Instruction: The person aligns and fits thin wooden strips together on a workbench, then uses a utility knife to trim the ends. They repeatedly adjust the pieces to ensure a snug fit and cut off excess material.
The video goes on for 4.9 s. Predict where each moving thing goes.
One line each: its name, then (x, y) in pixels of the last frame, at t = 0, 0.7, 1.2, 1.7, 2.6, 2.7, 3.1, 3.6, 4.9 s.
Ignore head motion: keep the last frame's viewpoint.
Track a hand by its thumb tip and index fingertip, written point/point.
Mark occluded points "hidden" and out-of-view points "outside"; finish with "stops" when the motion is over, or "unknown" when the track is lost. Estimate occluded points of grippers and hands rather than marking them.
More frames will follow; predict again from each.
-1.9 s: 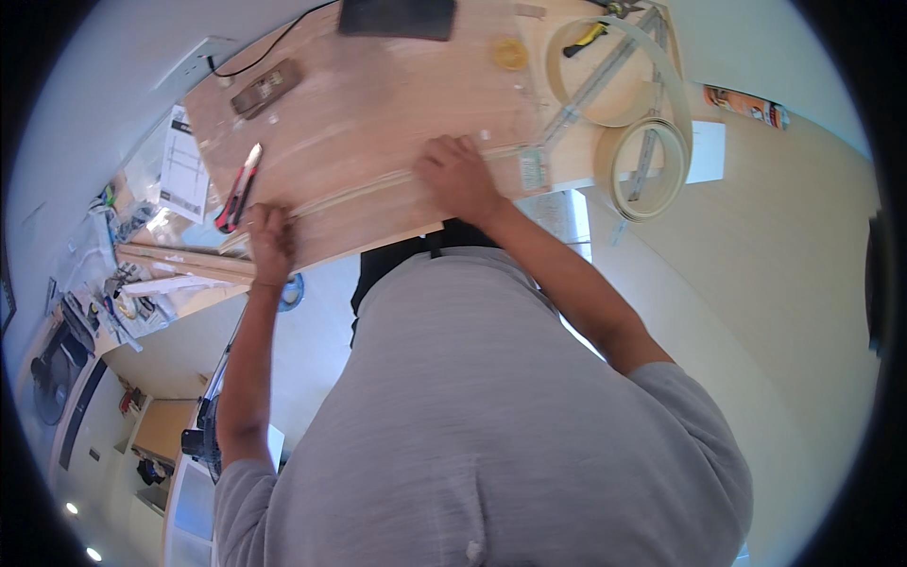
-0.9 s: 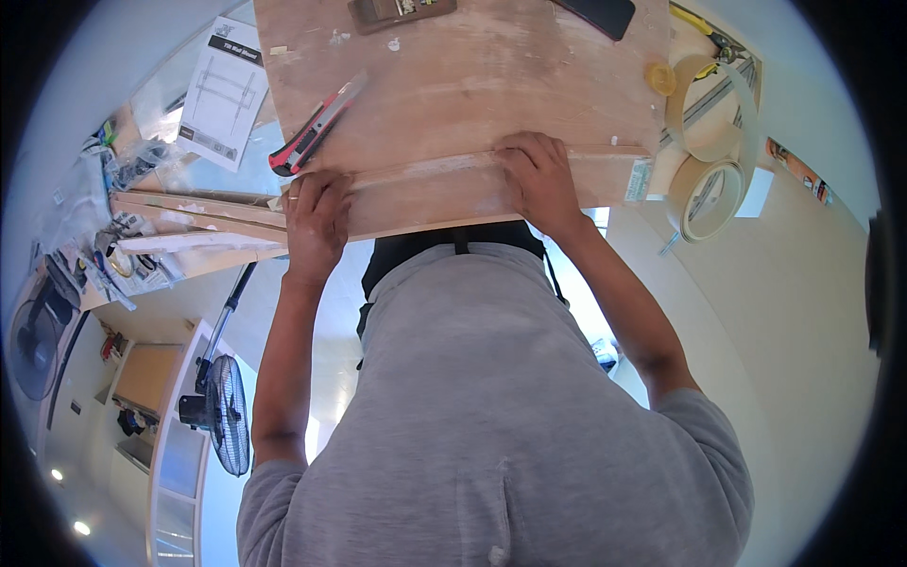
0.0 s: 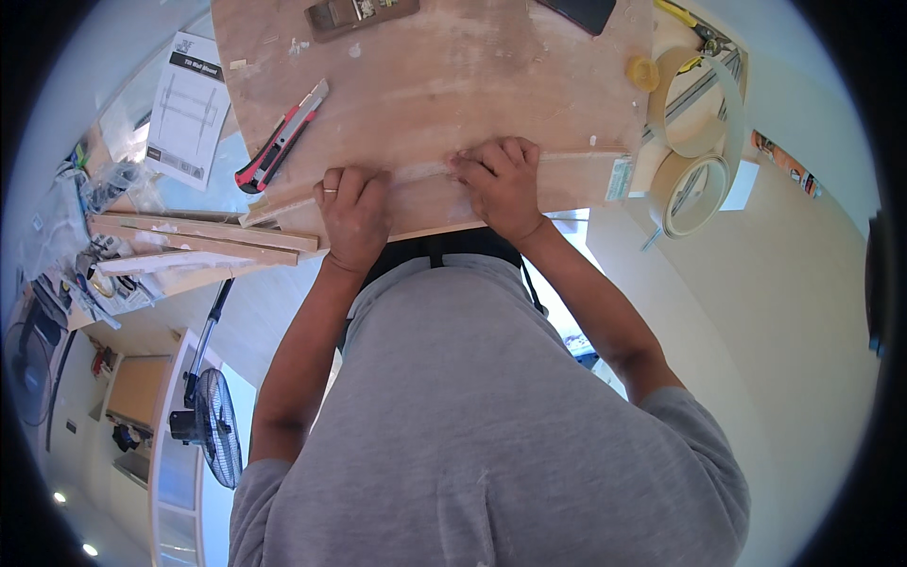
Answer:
thin wooden strip with edge banding: (425, 172) (443, 213) (452, 221) (458, 219) (448, 217) (448, 217) (457, 188) (471, 171) (541, 164)
left hand: (378, 196)/(388, 173) (397, 231)/(404, 222) (423, 242)/(414, 200) (427, 239)/(437, 202) (424, 237)/(421, 203) (425, 239)/(421, 204) (404, 239)/(395, 196) (432, 201)/(437, 157) (453, 218)/(476, 151)
right hand: (460, 176)/(452, 163) (455, 221)/(441, 187) (465, 242)/(454, 210) (466, 236)/(459, 214) (447, 234)/(445, 201) (447, 235)/(444, 201) (473, 199)/(470, 160) (507, 179)/(506, 152) (619, 174)/(623, 133)

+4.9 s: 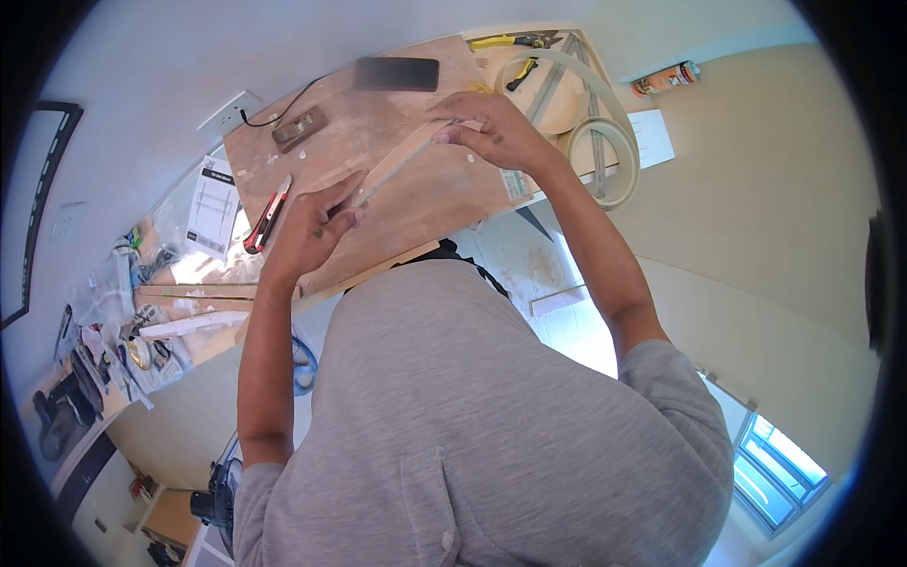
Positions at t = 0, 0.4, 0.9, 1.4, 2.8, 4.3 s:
thin wooden strip with edge banding: (393, 160) (382, 174) (367, 181) (390, 174) (455, 190) (400, 195)
left hand: (359, 217)/(362, 174) (378, 202)/(371, 139) (307, 221)/(295, 165) (299, 231)/(291, 192) (329, 228)/(310, 183) (287, 226)/(275, 206)
right hand: (440, 140)/(427, 116) (423, 169)/(403, 151) (443, 172)/(424, 148) (396, 184)/(383, 167) (371, 215)/(349, 201) (333, 190)/(321, 169)

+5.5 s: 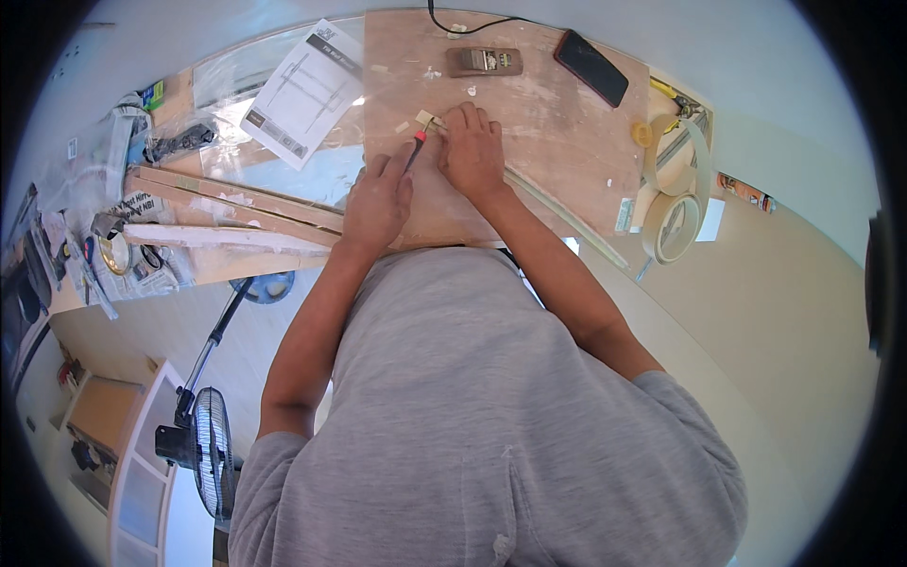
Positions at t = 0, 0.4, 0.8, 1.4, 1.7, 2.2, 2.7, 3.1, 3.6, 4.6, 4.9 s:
thin wooden strip with edge banding: (530, 187) (530, 188) (534, 192) (534, 187) (534, 188) (533, 188) (530, 186) (533, 186) (536, 192) (628, 150) (586, 181)
red and black utility knife: (412, 152) (415, 147) (415, 150) (409, 151) (414, 151) (414, 148) (412, 148) (411, 159) (390, 164) (461, 166) (461, 166)
left hand: (408, 179)/(408, 144) (407, 179)/(410, 146) (407, 185)/(409, 150) (403, 182)/(402, 147) (405, 176)/(408, 142) (403, 178)/(409, 143) (402, 183)/(407, 147) (403, 190)/(405, 156) (386, 191)/(379, 153) (432, 144)/(426, 108) (430, 150)/(438, 141)
right hand: (442, 137)/(446, 124) (443, 142)/(443, 126) (441, 142)/(442, 125) (441, 137)/(441, 120) (442, 136)/(443, 119) (443, 139)/(444, 123) (443, 142)/(440, 126) (438, 140)/(435, 125) (436, 142)/(434, 124) (806, 214)/(799, 207) (695, 221)/(688, 213)

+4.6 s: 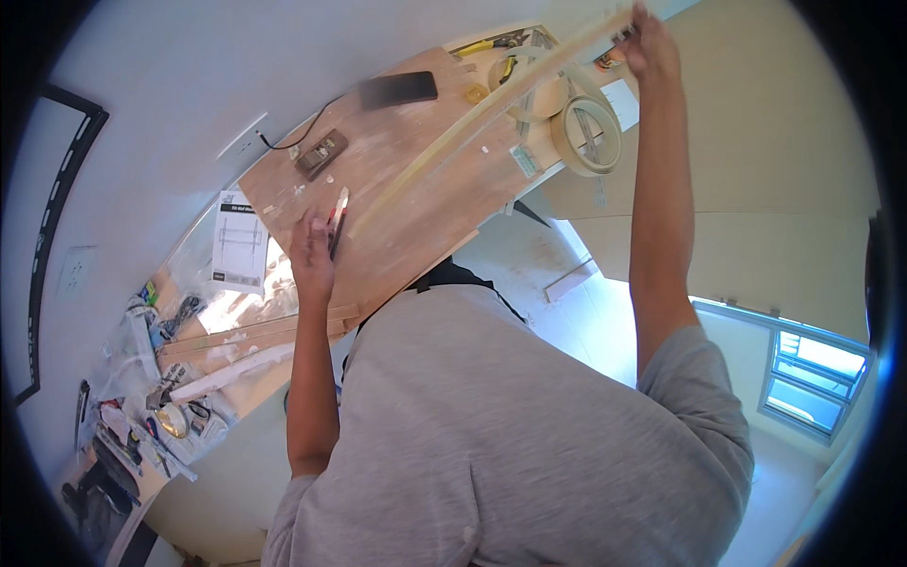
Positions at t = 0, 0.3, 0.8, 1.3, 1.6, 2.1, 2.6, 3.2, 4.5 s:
thin wooden strip with edge banding: (479, 115) (461, 165) (454, 183) (416, 200) (410, 204) (417, 208) (413, 227) (417, 218) (397, 237)
left hand: (327, 225)/(311, 205) (326, 229)/(333, 220) (308, 250)/(315, 243) (288, 286)/(296, 290) (290, 287)/(287, 291) (370, 256)/(364, 237) (381, 255)/(375, 249) (395, 248)/(386, 234) (390, 254)/(385, 241)
right hand: (635, 1)/(636, 5) (594, 114)/(587, 114) (583, 137)/(566, 133) (513, 134)/(514, 138) (502, 143)/(505, 146) (452, 197)/(448, 183) (426, 228)/(424, 222) (467, 221)/(479, 193) (499, 202)/(515, 180)

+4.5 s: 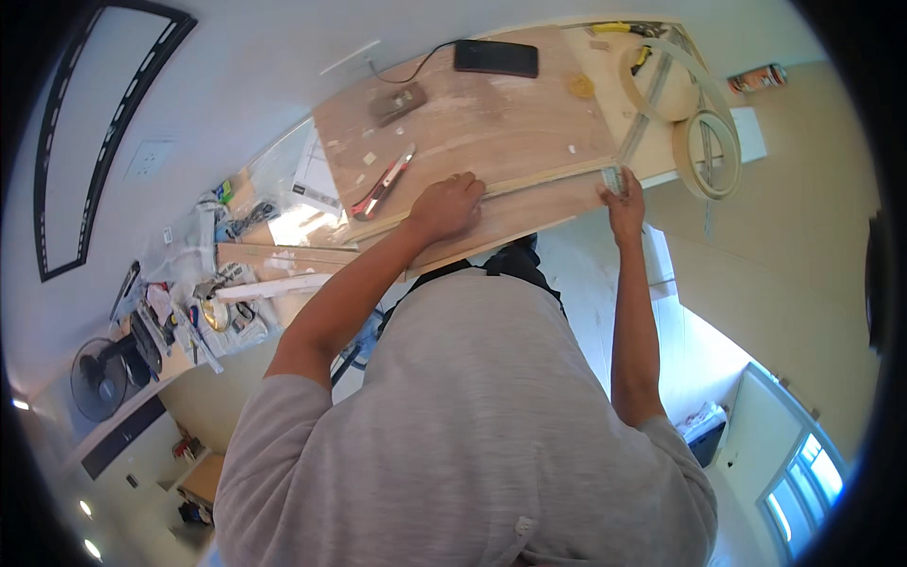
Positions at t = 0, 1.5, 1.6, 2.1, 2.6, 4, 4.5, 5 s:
thin wooden strip with edge banding: (489, 191) (436, 189) (436, 189) (465, 174) (439, 146) (396, 164) (452, 184) (452, 185)
left hand: (477, 206)/(475, 192) (432, 206)/(431, 182) (427, 208)/(426, 185) (460, 195)/(464, 178) (422, 161)/(422, 148) (371, 190)/(373, 175) (443, 196)/(444, 185) (436, 200)/(437, 193)
right hand: (601, 187)/(623, 170) (384, 273)/(374, 264) (371, 277)/(364, 266) (461, 243)/(459, 226) (497, 190)/(530, 161) (522, 142)/(519, 128) (633, 156)/(643, 145) (558, 168)/(572, 157)

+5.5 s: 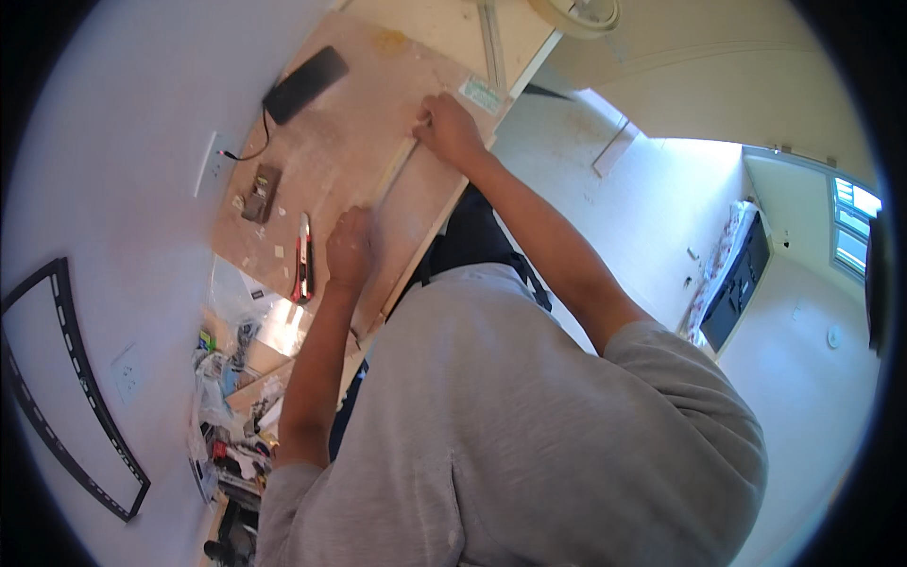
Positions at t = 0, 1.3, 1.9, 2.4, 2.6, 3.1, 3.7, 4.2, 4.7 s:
thin wooden strip with edge banding: (376, 203) (379, 202) (361, 227) (366, 227) (366, 218) (386, 194) (384, 186) (371, 191) (376, 194)
left hand: (369, 223)/(369, 212) (373, 229)/(370, 218) (333, 265)/(328, 247) (362, 247)/(355, 226) (366, 231)/(359, 207) (374, 228)/(364, 205) (364, 234)/(355, 214) (343, 266)/(347, 257) (353, 273)/(355, 268)
right hand: (408, 131)/(420, 117) (355, 136)/(339, 97) (328, 206)/(308, 173) (335, 200)/(320, 164) (343, 181)/(327, 144) (367, 149)/(353, 117) (386, 130)/(374, 107) (472, 90)/(465, 76) (440, 93)/(426, 75)

